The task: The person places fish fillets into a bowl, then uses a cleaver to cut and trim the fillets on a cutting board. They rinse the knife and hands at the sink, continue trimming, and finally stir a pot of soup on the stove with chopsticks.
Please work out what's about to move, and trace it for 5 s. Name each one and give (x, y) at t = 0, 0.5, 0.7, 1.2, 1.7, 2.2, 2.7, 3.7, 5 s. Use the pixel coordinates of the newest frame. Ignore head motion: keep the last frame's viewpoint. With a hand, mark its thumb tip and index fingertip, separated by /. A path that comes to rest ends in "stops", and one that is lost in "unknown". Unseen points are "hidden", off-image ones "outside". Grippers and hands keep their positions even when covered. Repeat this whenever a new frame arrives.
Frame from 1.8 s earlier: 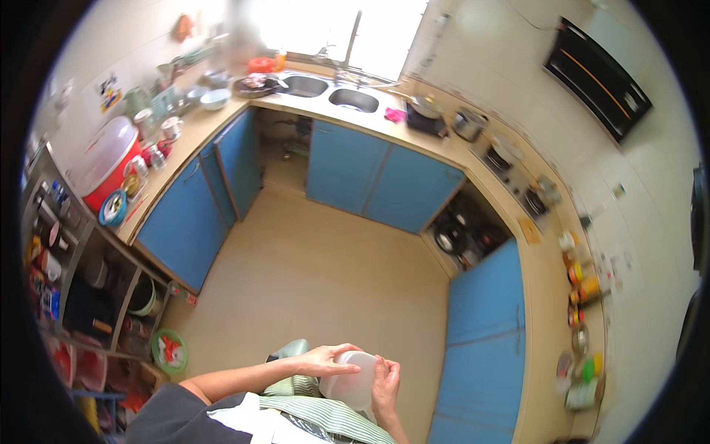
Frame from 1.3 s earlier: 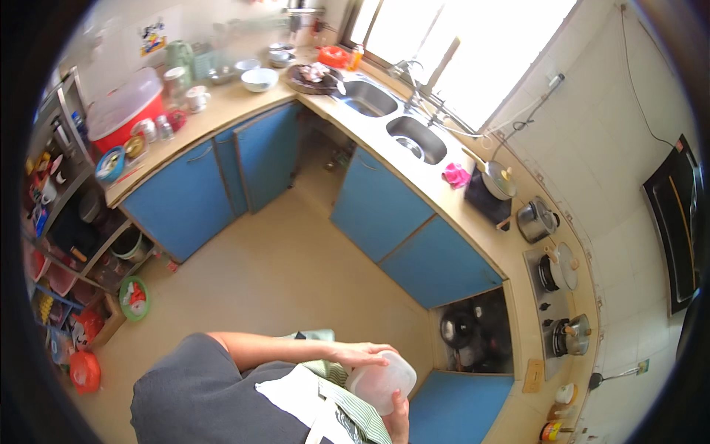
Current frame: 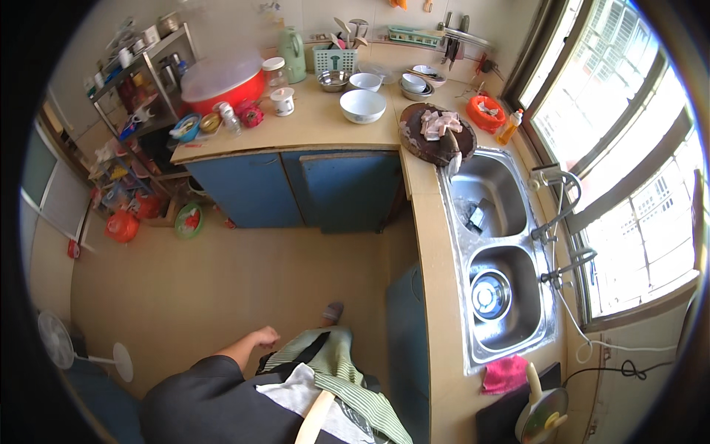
large white bowl: (363, 107) (363, 107) (363, 107) (361, 112) (466, 112) (451, 116) (365, 110) (373, 106) (373, 106)
left hand: (282, 337)/(278, 340) (353, 159)/(358, 165) (363, 133)/(368, 144) (353, 126)/(358, 134) (450, 122)/(458, 108) (425, 122)/(430, 114) (353, 125)/(358, 131) (352, 114)/(348, 112) (444, 132)/(442, 128)
right hand: (464, 397)/(458, 394) (461, 357)/(452, 357) (482, 301)/(474, 304) (487, 215)/(478, 221) (467, 199)/(458, 202) (466, 188)/(460, 192) (429, 140)/(439, 151) (429, 139)/(435, 141) (426, 129)/(438, 137)

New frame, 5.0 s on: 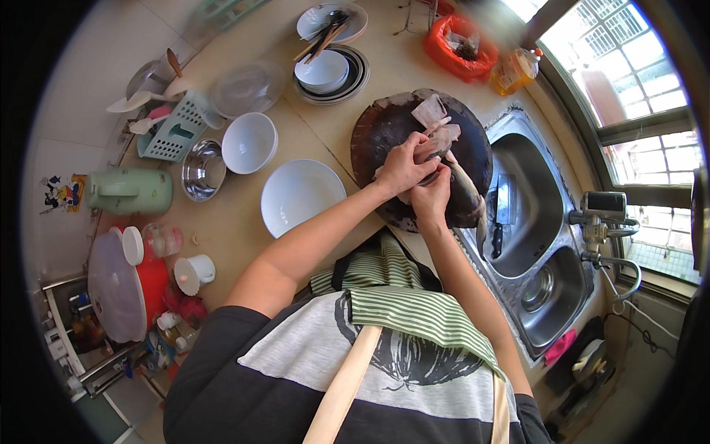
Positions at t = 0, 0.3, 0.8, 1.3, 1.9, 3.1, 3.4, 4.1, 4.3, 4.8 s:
bunch of long fish slices: (424, 164) (404, 157) (306, 210) stops
bunch of small fish slices: (445, 134) (445, 134) (445, 134) (445, 134) (445, 134) (419, 125) (422, 138) (308, 192) stops
small rectangular fish slice: (433, 160) (433, 160) (433, 160) (433, 160) (433, 160) (433, 160) (416, 169) (408, 169) (410, 172) (415, 166)
square fish fillet piece: (429, 111) (429, 111) (429, 111) (426, 117) (459, 100) (443, 101) stops
left hand: (438, 159)/(426, 142) (414, 138)/(399, 125) (332, 184)/(320, 168) (415, 178)/(409, 162) (330, 200)/(315, 182) (427, 111)/(411, 121) (434, 134)/(411, 143) (314, 199)/(303, 189) (298, 198)/(280, 180) (293, 215)/(286, 202)
right hand: (406, 169)/(427, 164) (381, 170)/(408, 149) (403, 148)/(417, 124) (420, 122)/(441, 106) (457, 97)/(474, 103) (422, 138)/(427, 120) (414, 162)/(426, 145) (410, 175)/(418, 167) (413, 177)/(421, 167) (419, 178)/(416, 158)

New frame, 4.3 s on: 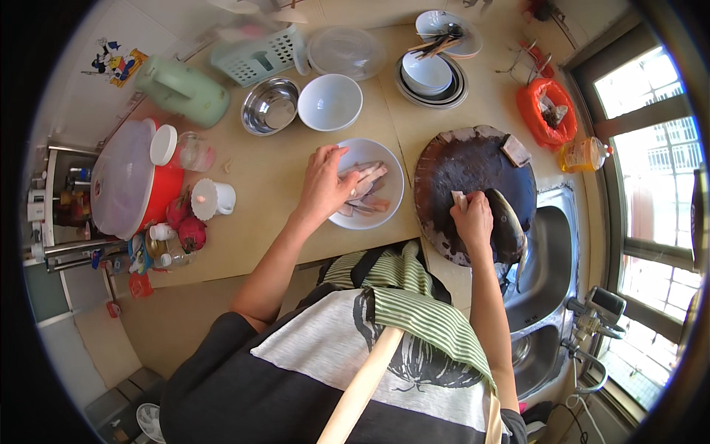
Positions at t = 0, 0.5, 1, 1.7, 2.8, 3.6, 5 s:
cleaver with black handle: hidden hidden outside outside hidden (530, 294) (531, 292)
small rectangular fish slice: (459, 200) (467, 196) (374, 179) stops
square fish fillet piece: (516, 151) (516, 151) (516, 151) (488, 171) (496, 161) (488, 158) (488, 158)
left hand: (354, 175)/(345, 151) (341, 188)/(341, 174) (364, 150)/(366, 139) (498, 194)/(487, 158) (491, 173)/(504, 151) (529, 295)/(528, 301) (512, 307)/(525, 302)
right hand: (461, 205)/(470, 200) (466, 209)/(472, 190) (442, 164)/(453, 141) (531, 43)/(532, 52) unknown

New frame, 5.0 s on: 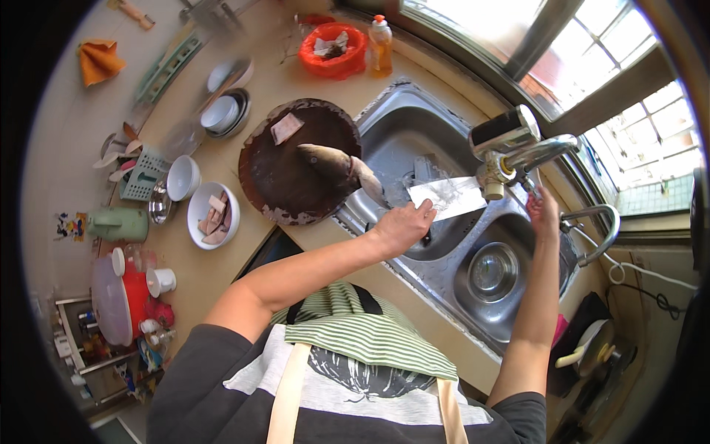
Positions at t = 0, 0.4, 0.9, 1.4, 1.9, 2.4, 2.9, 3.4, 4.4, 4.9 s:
large white bowl: (213, 215) (213, 215) (213, 215) (198, 230) stops
round dark wooden cutting board: (301, 162) (301, 162) (301, 162) (301, 162) (294, 165) (264, 185) stops
cleaver with black handle: (437, 200) (442, 220) (431, 208) (398, 98) (378, 105) (342, 101) (266, 163) (260, 171) (347, 148) (367, 173)
square fish fillet piece: (286, 128) (286, 128) (286, 128) (286, 128) (286, 128) (257, 154) (241, 192) (238, 195) (257, 183) (194, 235)
left hand: (415, 227)/(426, 213) (422, 251)/(427, 233) (341, 217)/(341, 202) (233, 218)/(231, 211) (265, 168)/(246, 150) (262, 173)/(246, 150) (253, 210)/(237, 196) (240, 218)/(233, 213) (267, 195)/(257, 179) (205, 236)/(188, 223)
right hand: (537, 186)/(535, 189) (472, 237)/(467, 235) (429, 217)/(423, 213) (393, 125)/(395, 112) (375, 127)/(371, 113) (322, 130)/(327, 123) (255, 189)/(255, 180) (247, 191)/(245, 183) (335, 189)/(337, 195) (374, 211)/(372, 215)

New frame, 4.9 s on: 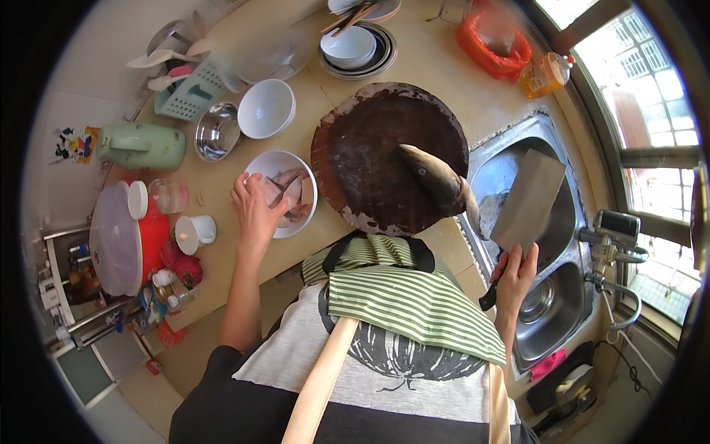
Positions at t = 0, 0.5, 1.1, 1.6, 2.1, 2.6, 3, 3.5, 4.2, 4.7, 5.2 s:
cleaver with black handle: (526, 210) (504, 226) (446, 173) (416, 134) (412, 130) (432, 126) (456, 168) (455, 193) (464, 200) (456, 198) (450, 194)
fish head: (434, 176) (439, 184) (390, 171) (385, 161) (384, 160) (380, 174) (384, 173) (381, 173) (389, 173) (380, 174) (374, 175)
left hand: (286, 195)/(265, 173) (422, 190)/(447, 165) (393, 187)/(395, 178) (397, 169)/(399, 156) (398, 168)/(397, 158) (375, 198)/(376, 185) (371, 167)/(350, 155) (376, 185)/(354, 141) (373, 170)/(368, 148) (361, 166)/(366, 150) (364, 182)/(351, 170)
right hand: (518, 246)/(513, 247) (493, 263)/(491, 265) (456, 218)/(461, 217) (440, 176)/(447, 176) (440, 165)/(445, 155) (445, 162)/(454, 166) (460, 207)/(466, 212) (463, 230)/(470, 238) (470, 239)/(475, 245) (466, 237)/(472, 244) (460, 235)/(466, 235)

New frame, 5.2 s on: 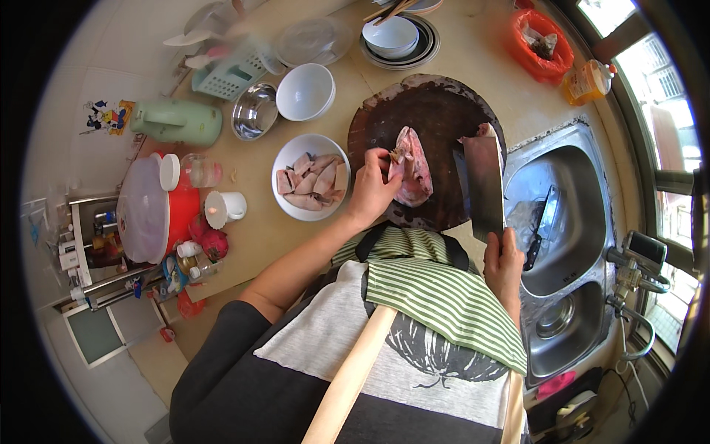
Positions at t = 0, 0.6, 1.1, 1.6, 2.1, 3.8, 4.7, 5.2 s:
cleaver with black handle: (485, 194) (447, 139) (440, 134) (430, 135) (538, 54) (438, 135) (514, 69) (450, 145)
fish head: (410, 168) (432, 169) (434, 166) (430, 170) (436, 171) (434, 171) (438, 166) (426, 171)
left hand: (399, 173)/(388, 160) (427, 171)/(415, 158) (425, 166)/(419, 162) (419, 175)/(414, 169) (417, 179)/(412, 173) (422, 171)/(414, 164) (422, 170)/(414, 170) (414, 172)/(404, 167)
right hand: (491, 238)/(496, 239) (459, 184)/(468, 187) (454, 179)/(462, 182) (447, 182)/(455, 182) (485, 164)/(497, 166) (448, 160)/(459, 164) (482, 166)/(494, 171) (462, 168)/(468, 172)

